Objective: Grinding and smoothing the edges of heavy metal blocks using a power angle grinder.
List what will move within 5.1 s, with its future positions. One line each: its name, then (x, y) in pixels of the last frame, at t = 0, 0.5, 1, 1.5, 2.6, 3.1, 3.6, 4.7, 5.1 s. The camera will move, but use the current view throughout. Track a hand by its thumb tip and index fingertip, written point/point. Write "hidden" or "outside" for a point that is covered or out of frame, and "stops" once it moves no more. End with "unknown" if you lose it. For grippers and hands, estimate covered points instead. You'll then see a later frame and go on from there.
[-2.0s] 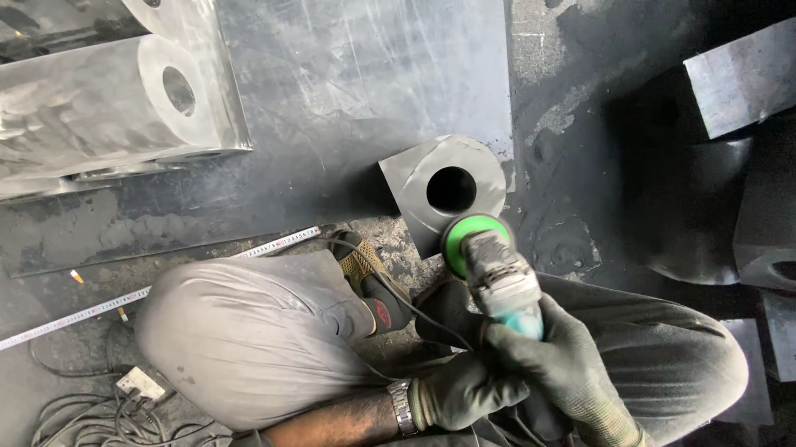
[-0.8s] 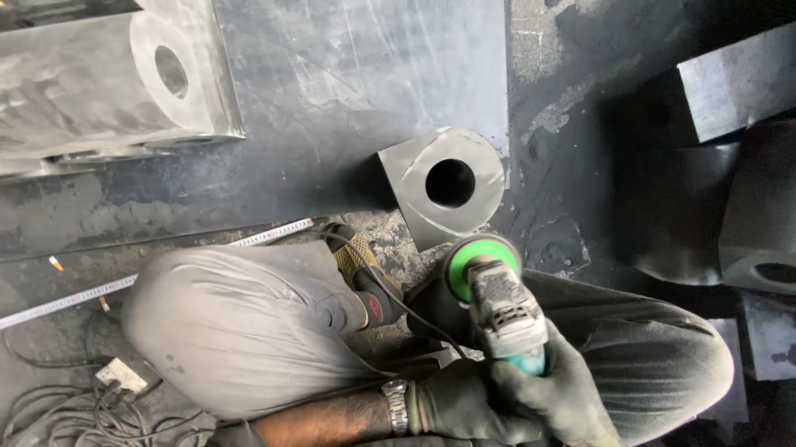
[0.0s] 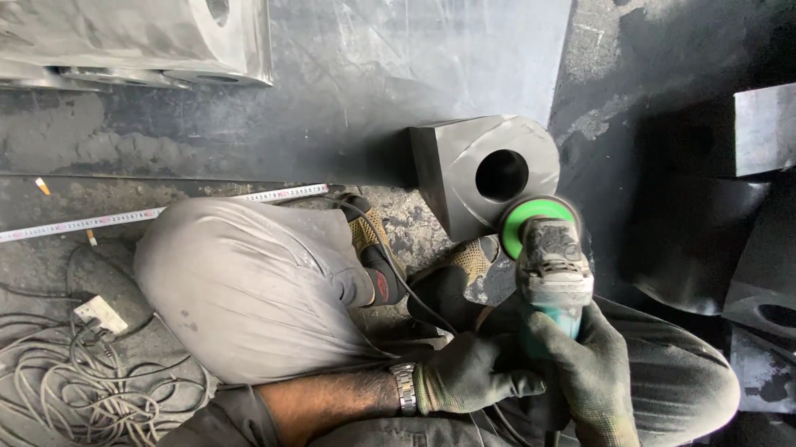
angle grinder with green disc: (553, 279) (563, 272) (549, 273) (529, 268) (518, 249) (522, 258) (536, 272) (531, 275) (527, 274)
left hand: (541, 392)/(541, 357) (549, 387)/(550, 355) (536, 389)/(540, 357) (522, 377)/(530, 363) (521, 357)/(521, 344) (524, 368)/(523, 349) (536, 382)/(539, 359) (530, 388)/(532, 356) (521, 380)/(516, 376)
right hand: (535, 322)/(543, 296) (546, 311)/(551, 287) (532, 313)/(540, 288) (522, 313)/(529, 285) (507, 294)/(513, 268) (511, 304)/(518, 278) (530, 324)/(537, 285) (525, 321)/(534, 290) (524, 320)/(533, 287)

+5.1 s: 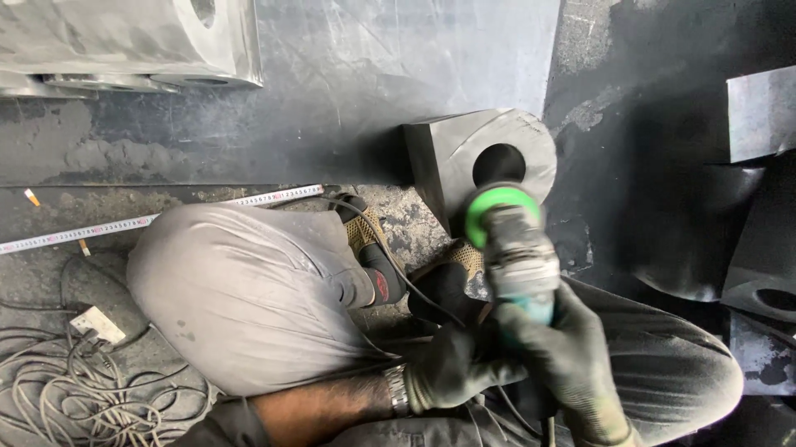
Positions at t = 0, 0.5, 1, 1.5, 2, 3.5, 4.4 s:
angle grinder with green disc: (521, 266) (607, 299) (492, 299) (497, 293) (503, 291) (582, 283) (516, 287)
left hand: (518, 372)/(513, 368) (550, 430)/(530, 384) (512, 415)/(510, 376) (521, 404)/(514, 363) (521, 401)/(508, 363) (522, 400)/(483, 349) (488, 380)/(475, 363)
right hand: (519, 312)/(527, 279) (590, 347)/(594, 324) (480, 344)/(493, 294) (492, 336)/(498, 290) (493, 339)/(497, 298) (565, 327)/(566, 308) (503, 329)/(505, 300)

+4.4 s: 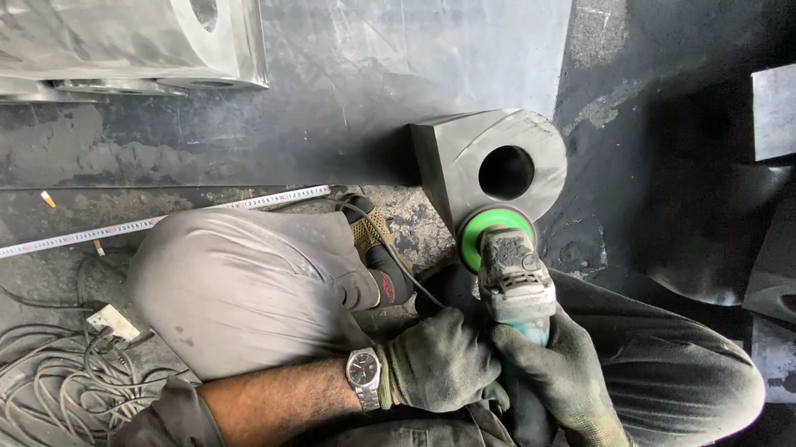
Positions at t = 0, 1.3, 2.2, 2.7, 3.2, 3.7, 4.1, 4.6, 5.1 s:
angle grinder with green disc: (516, 292) (534, 276) (603, 279) (561, 268) (551, 269) (548, 271) (552, 276) (565, 273) (572, 263)
left hand: (491, 390)/(477, 373) (499, 374)/(484, 356) (548, 393)/(517, 363) (539, 375)/(502, 364) (543, 376)/(512, 365) (545, 377)/(509, 372) (541, 380)/(512, 372) (542, 375)/(507, 369) (547, 372)/(517, 362)
right hand: (503, 337)/(506, 306) (521, 313)/(524, 293) (580, 317)/(583, 300) (544, 304)/(547, 286) (538, 310)/(543, 285) (532, 315)/(537, 289) (533, 321)/(537, 294) (539, 312)/(542, 290) (542, 303)/(547, 283)

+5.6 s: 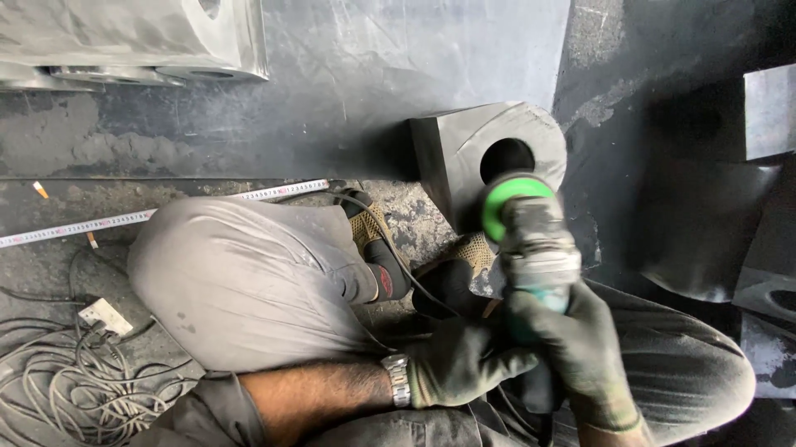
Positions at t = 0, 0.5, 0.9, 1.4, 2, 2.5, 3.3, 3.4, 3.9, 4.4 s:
angle grinder with green disc: (540, 261) (516, 254) (641, 299) (630, 295) (500, 297) (675, 281) (516, 309) (531, 305) (512, 306) (510, 315)
left hand: (535, 365)/(523, 353) (522, 357)/(514, 349) (522, 321)/(502, 300) (487, 347)/(453, 339) (504, 391)/(487, 370) (510, 182)/(430, 143) (524, 120)/(520, 98) (523, 120)/(519, 97) (513, 118)/(519, 99) (507, 118)/(519, 99)
right hand: (524, 298)/(529, 279) (505, 295)/(510, 272) (627, 330)/(610, 318) (620, 320)/(610, 309) (489, 334)/(489, 294) (661, 306)/(643, 285) (495, 348)/(504, 307) (508, 344)/(514, 308) (496, 349)/(501, 309) (496, 358)/(501, 311)

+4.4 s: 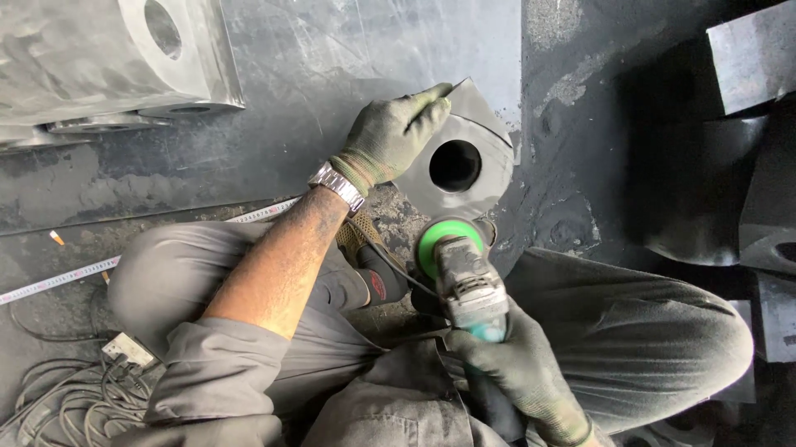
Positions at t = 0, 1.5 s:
angle grinder with green disc: (471, 298) (485, 266)
right hand: (460, 341)/(466, 295) (467, 317)/(475, 280)

